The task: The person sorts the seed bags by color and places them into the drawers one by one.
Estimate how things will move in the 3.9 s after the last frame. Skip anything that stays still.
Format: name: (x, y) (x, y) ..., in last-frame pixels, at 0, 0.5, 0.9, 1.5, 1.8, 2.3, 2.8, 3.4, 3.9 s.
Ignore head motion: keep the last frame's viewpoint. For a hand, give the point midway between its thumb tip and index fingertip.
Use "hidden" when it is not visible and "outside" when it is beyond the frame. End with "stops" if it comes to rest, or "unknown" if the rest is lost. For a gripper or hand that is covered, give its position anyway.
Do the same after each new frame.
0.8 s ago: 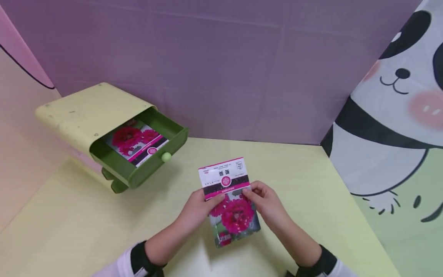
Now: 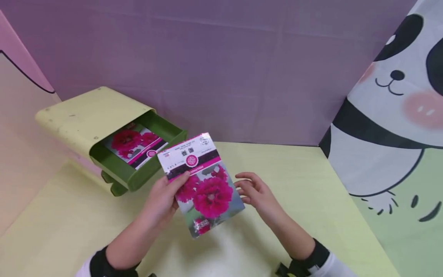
pink flower seed packet: (201, 185) (157, 153) (143, 140) (141, 142) (140, 143) (138, 145) stops
left hand: (190, 171) (141, 139) (130, 135) unknown
right hand: (237, 180) (196, 166) (175, 159) (168, 161) stops

